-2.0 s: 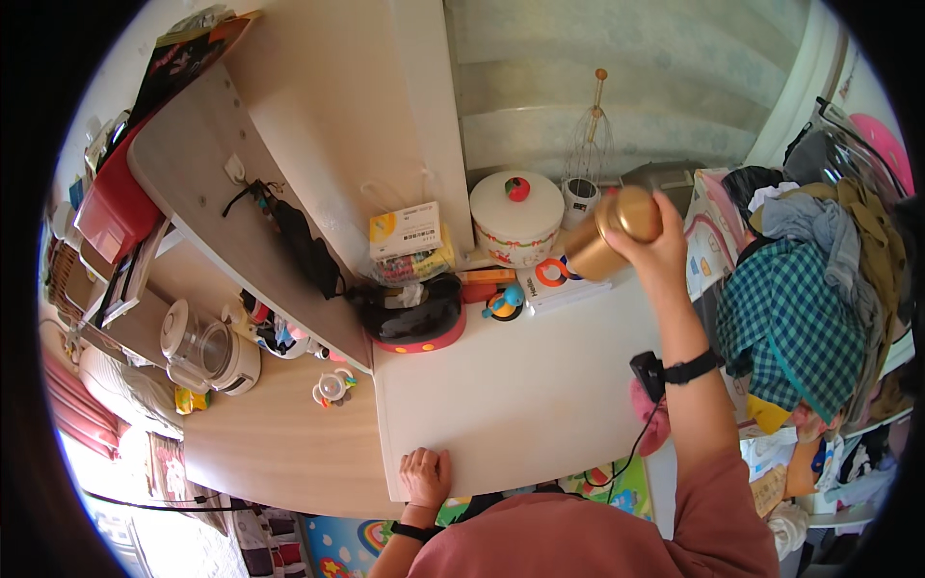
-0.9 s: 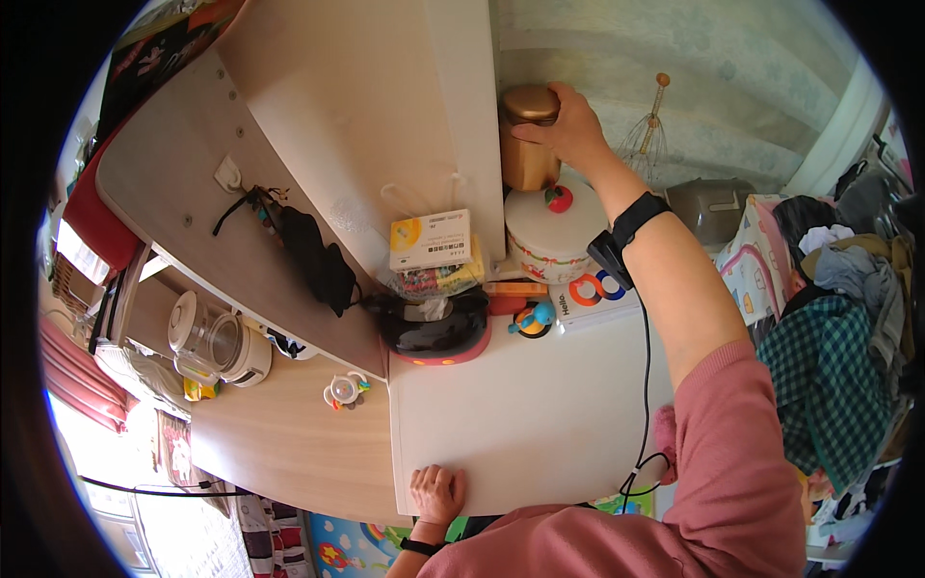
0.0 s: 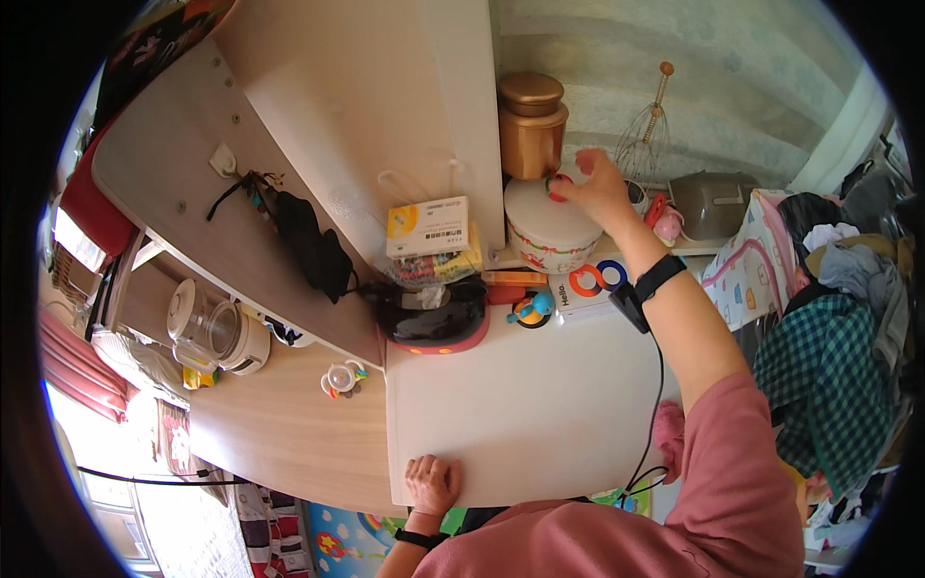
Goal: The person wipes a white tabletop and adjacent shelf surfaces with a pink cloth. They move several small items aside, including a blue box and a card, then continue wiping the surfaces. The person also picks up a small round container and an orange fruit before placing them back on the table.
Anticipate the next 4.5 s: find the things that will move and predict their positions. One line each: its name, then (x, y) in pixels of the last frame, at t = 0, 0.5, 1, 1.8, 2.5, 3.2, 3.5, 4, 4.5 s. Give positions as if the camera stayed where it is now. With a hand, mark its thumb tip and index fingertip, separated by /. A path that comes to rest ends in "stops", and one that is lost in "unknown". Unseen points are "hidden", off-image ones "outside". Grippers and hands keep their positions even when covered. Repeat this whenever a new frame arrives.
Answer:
pink cloth: (668, 436) (668, 436) (668, 436) (666, 417) (622, 346) (670, 353) stops
light blue box: hidden (672, 261) (672, 261) (672, 261) (672, 261) (674, 254) (674, 265) (683, 279) (623, 386)
left hand: (453, 461)/(445, 475) (456, 461)/(448, 475) (453, 462)/(444, 476) (465, 453)/(459, 466) (466, 449)/(459, 465) (472, 440)/(467, 454) (474, 442)/(468, 455) (475, 448)/(467, 462) (464, 464)/(455, 473)
right hand: (550, 183)/(579, 151) (553, 194)/(567, 168) (546, 199)/(563, 170) (682, 410)/(700, 384) (636, 369)/(627, 355) (688, 249)/(699, 243) (682, 272)/(701, 261) (684, 308)/(704, 280) (624, 422)/(650, 369)

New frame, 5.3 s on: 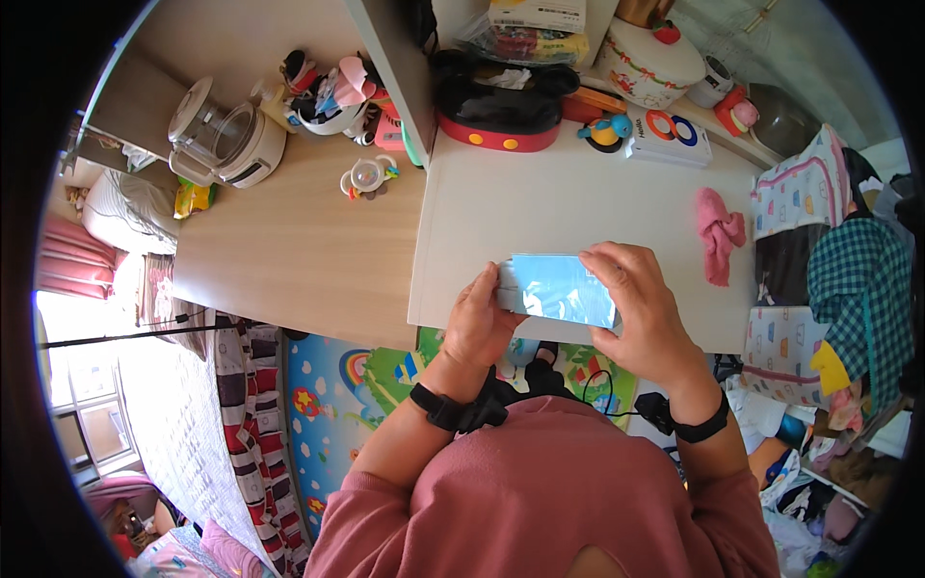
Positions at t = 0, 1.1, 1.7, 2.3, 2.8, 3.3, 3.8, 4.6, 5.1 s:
light blue box: (556, 289) (582, 275) (611, 271) (591, 293) (585, 300) (571, 310) (556, 317) (534, 322) (559, 312)
left hand: (490, 260)/(519, 258) (511, 246)/(524, 245) (505, 244)/(526, 221) (510, 222)/(538, 184) (519, 229)/(540, 191) (514, 238)/(534, 196) (503, 246)/(526, 208) (535, 285)/(555, 248) (560, 299)/(555, 260)
right hand: (605, 311)/(588, 253) (596, 324)/(599, 254) (649, 282)/(584, 275) (635, 297)/(565, 291) (630, 301)/(557, 296) (623, 307)/(548, 304) (609, 311)/(538, 302) (549, 344)/(547, 273) (538, 343)/(557, 268)

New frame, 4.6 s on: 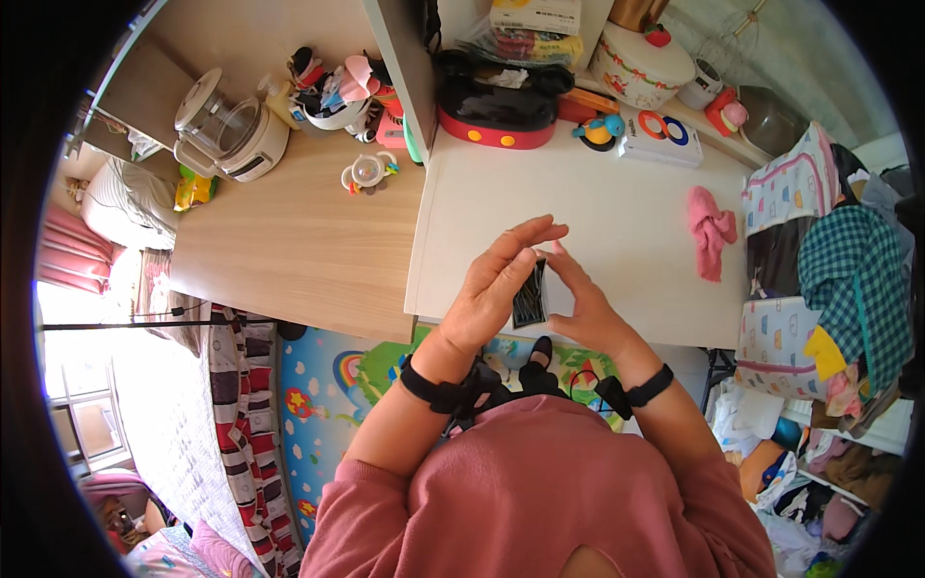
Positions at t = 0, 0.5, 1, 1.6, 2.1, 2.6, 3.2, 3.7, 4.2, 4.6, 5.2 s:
light blue box: (530, 293) (551, 283) (554, 309) (526, 322) (437, 295) (254, 237) (163, 180) hidden hidden hidden hidden
left hand: (532, 252)/(551, 221) (555, 276)/(551, 239) (553, 283)/(548, 252) (535, 319)/(506, 283) (444, 323)/(415, 303) (274, 257)/(260, 262) (173, 192)/(166, 204) unknown
right hand: (545, 324)/(543, 253) (534, 322)/(552, 249) (528, 332)/(548, 270) (511, 347)/(540, 294) (432, 331)/(464, 270) (477, 326)/(477, 281) (487, 342)/(476, 281) (495, 340)/(483, 274) (506, 335)/(492, 272) (503, 338)/(488, 273) (502, 293)/(506, 266)

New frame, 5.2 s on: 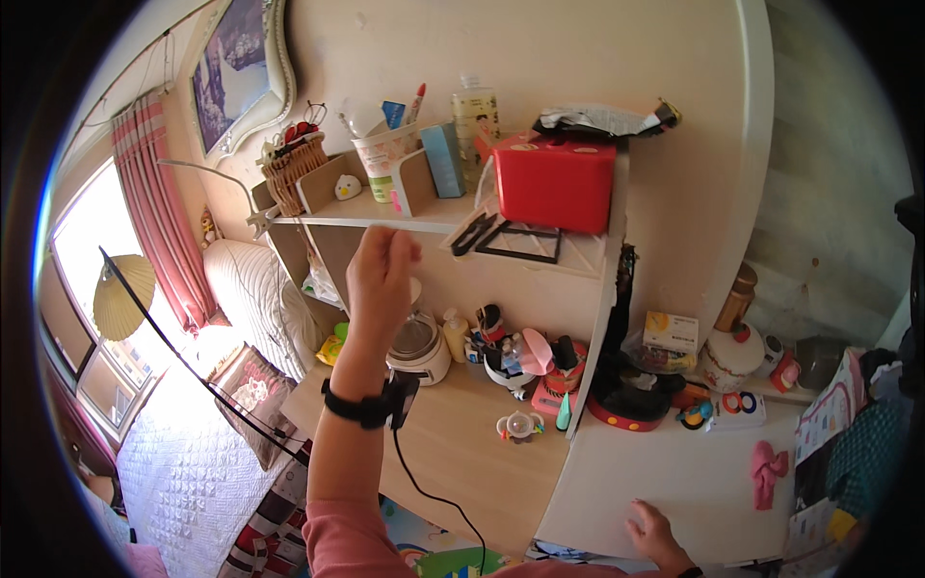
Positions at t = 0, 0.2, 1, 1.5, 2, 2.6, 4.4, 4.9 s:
pink cloth: (766, 473) (766, 473) (774, 446) (741, 490) stops
white "Hello" box with orange and blue 8: (737, 407) (737, 407) (737, 407) (737, 407) (741, 397) (756, 406) (688, 464) (688, 464)
left hand: (409, 242)/(410, 250) (494, 384)/(488, 407) (641, 490)/(640, 491) (637, 488)/(637, 490) (637, 486)/(639, 489) (638, 487)/(636, 491) (627, 497)/(623, 496) (620, 498)/(615, 497)
right hand: (627, 525)/(633, 510) (670, 485)/(673, 488) (772, 458)/(783, 442) (782, 405)/(784, 409) (772, 397)/(773, 410) (782, 413)/(780, 415) (742, 409)/(743, 407) (751, 343)/(751, 339)

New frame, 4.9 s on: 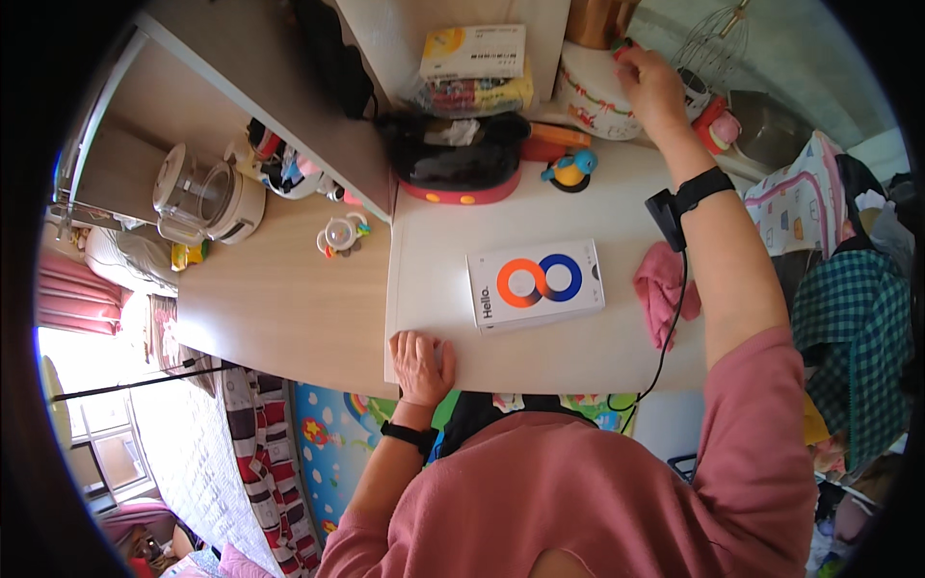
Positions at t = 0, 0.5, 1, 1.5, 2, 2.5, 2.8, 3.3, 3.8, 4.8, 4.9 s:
white "Hello" box with orange and blue 8: (536, 282) (530, 295) (514, 320) (449, 365) (447, 375) (440, 374) (418, 367) (421, 383) (400, 383) hidden hidden
box with colorful picture collage: hidden hidden hidden (469, 390) (469, 390) (469, 390) (469, 390) (489, 350) (405, 420) (458, 400) (464, 400)
left hand: (446, 343)/(435, 345) (443, 350)/(433, 353) (434, 362)/(424, 364) (432, 385)/(443, 376) (417, 391)/(434, 380) (405, 380)/(427, 368) (381, 382)/(399, 371) (398, 403)/(408, 400) (422, 400)/(434, 396) (434, 384)/(445, 376) (438, 384)/(451, 374)
right hand: (625, 67)/(624, 60) (575, 324)/(561, 255) (554, 355)/(551, 288) (476, 411)/(505, 356) (493, 393)/(497, 384) (481, 391)/(484, 392) (520, 357)/(535, 314) (551, 352)/(548, 285) (467, 416)/(484, 364) (518, 380)/(538, 349) (535, 372)/(547, 350)

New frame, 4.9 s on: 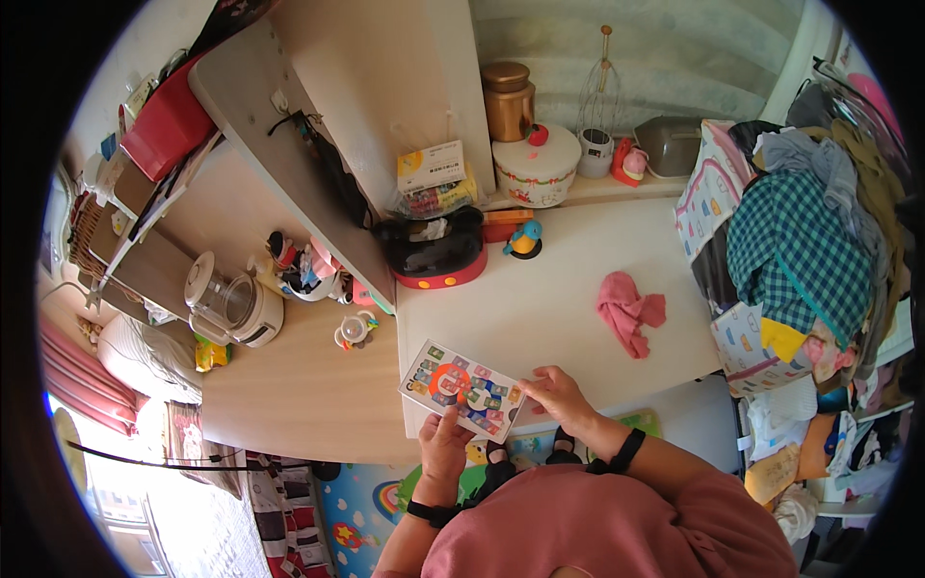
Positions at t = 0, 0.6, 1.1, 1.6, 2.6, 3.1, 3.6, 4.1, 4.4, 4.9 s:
box with colorful picture collage: (462, 390) (510, 339) (525, 325) (512, 333) (522, 332) (464, 398) (425, 443) (409, 446) (465, 394) (507, 356)
left hand: (448, 407)/(457, 402) (470, 370)/(472, 357) (466, 361)/(472, 366) (461, 367)/(470, 363) (471, 360)/(481, 356) (447, 402)/(458, 403) (426, 434)/(436, 434) (416, 439)/(425, 435) (422, 438)/(429, 437) (430, 435)/(440, 449)
right hand: (519, 385)/(530, 375) (554, 358)/(540, 361) (578, 337)/(566, 342) (566, 344)/(556, 348) (581, 333)/(572, 341) (554, 381)/(544, 387) (522, 411)/(516, 410) (512, 410)/(509, 409) (552, 376)/(545, 374) (574, 355)/(566, 351)

